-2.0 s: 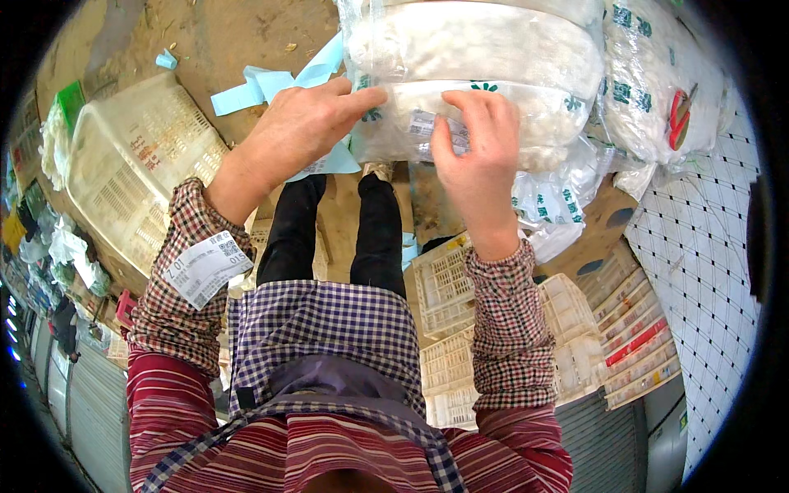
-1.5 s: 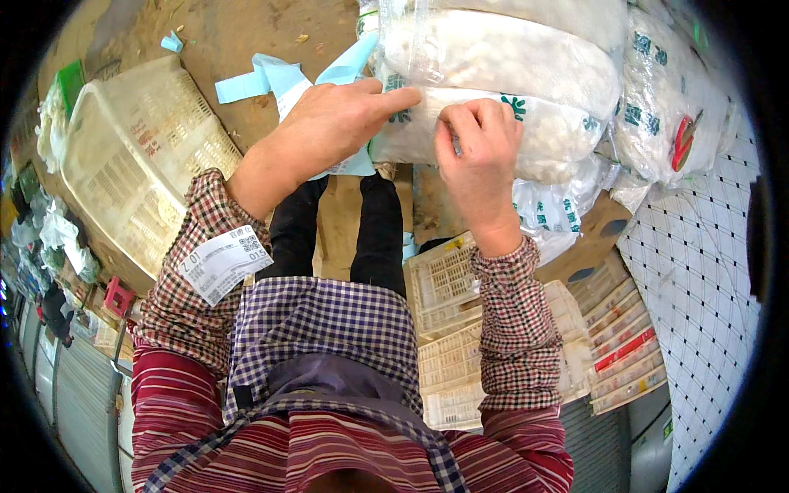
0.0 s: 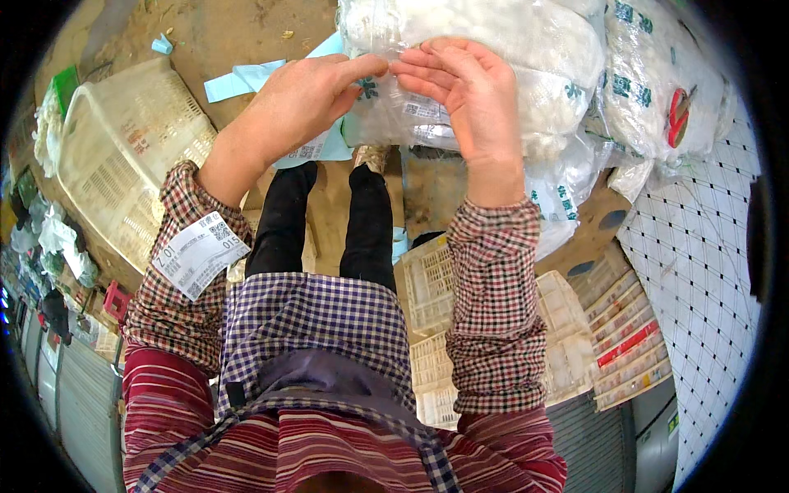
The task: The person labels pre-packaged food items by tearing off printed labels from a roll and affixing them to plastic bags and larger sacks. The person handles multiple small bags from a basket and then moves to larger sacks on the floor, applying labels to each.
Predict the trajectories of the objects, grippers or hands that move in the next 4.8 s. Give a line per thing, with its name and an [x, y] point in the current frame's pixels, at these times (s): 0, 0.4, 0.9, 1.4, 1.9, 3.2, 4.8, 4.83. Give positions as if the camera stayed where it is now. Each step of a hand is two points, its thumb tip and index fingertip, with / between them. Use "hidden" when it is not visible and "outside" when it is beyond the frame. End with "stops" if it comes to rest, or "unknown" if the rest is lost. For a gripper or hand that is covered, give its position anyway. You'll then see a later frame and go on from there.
blue backing strip of printed labels: [308, 59] [306, 60] [298, 88] [300, 75] [267, 158] [280, 101] [204, 82] [200, 86]
flat white printed label: hidden hidden hidden hidden hidden [487, 118] [440, 21] [440, 21]
crumpled white printed label: [428, 115] [428, 115] [428, 115] [432, 117] [441, 132] stops
left hand: [353, 92]/[378, 66] [349, 99]/[376, 70] [349, 113]/[401, 79] [337, 108]/[364, 89] [209, 145]/[200, 86] [233, 194]/[251, 156] [224, 220]/[214, 154] [224, 220]/[219, 162]
right hand: [445, 48]/[429, 41] [460, 55]/[441, 45] [517, 133]/[511, 122] [485, 119]/[474, 112] [366, 237]/[346, 248] [525, 123]/[516, 104] [255, 126]/[254, 127] [250, 129]/[250, 131]

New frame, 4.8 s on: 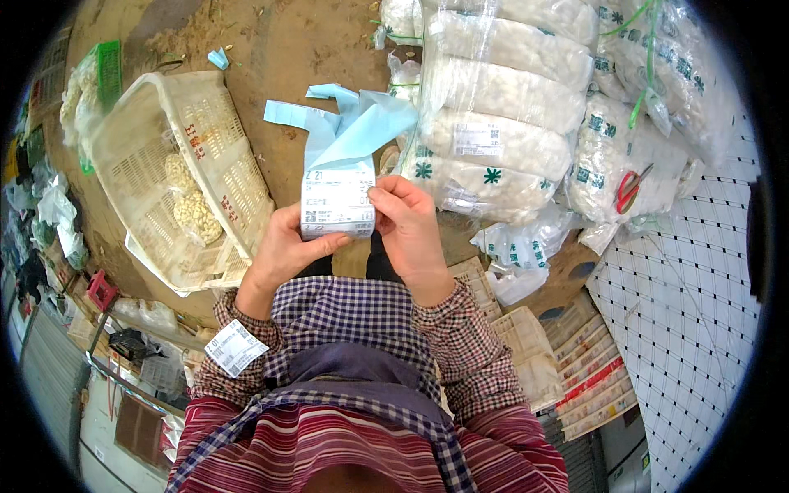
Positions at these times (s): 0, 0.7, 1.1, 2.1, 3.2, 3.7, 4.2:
blue backing strip of printed labels: [341, 148] [340, 160] [360, 169] [394, 162] [385, 158] [382, 149] [383, 144]
crumpled white printed label: [461, 201] [461, 201] [455, 196] [443, 196] [441, 193] [450, 198] [444, 193]
left hand: [346, 237]/[341, 200] [343, 239]/[346, 221] [355, 247]/[358, 231] [399, 217]/[440, 190] [390, 211]/[430, 182] [388, 194]/[416, 173] [391, 191]/[420, 172]
right hand: [377, 189]/[373, 189] [469, 209]/[469, 204] [467, 208]/[472, 202] [451, 218]/[459, 210] [447, 208]/[454, 198] [512, 224]/[533, 223] [450, 188]/[456, 184]

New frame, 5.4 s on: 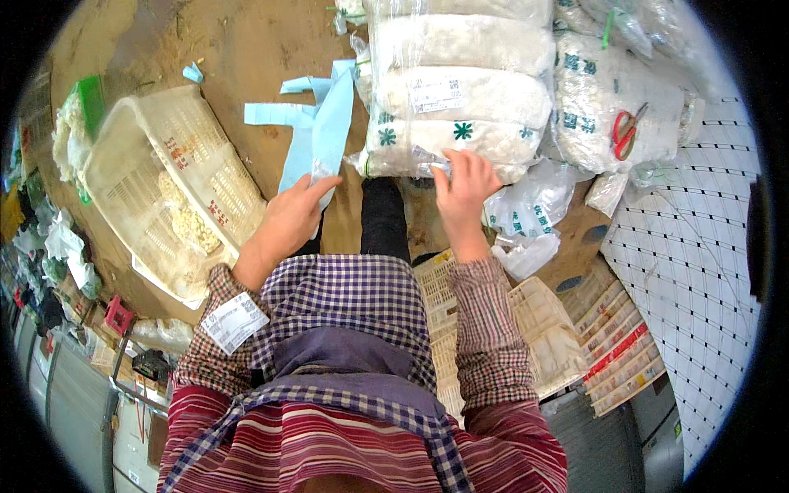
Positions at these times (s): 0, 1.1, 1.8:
blue backing strip of printed labels: [323, 136] [347, 114] [346, 106]
left hand: [315, 202]/[337, 178] [358, 191]/[393, 161] [361, 154]/[391, 137]
right hand: [438, 168]/[444, 160] [437, 168]/[445, 157] [429, 178]/[434, 181]

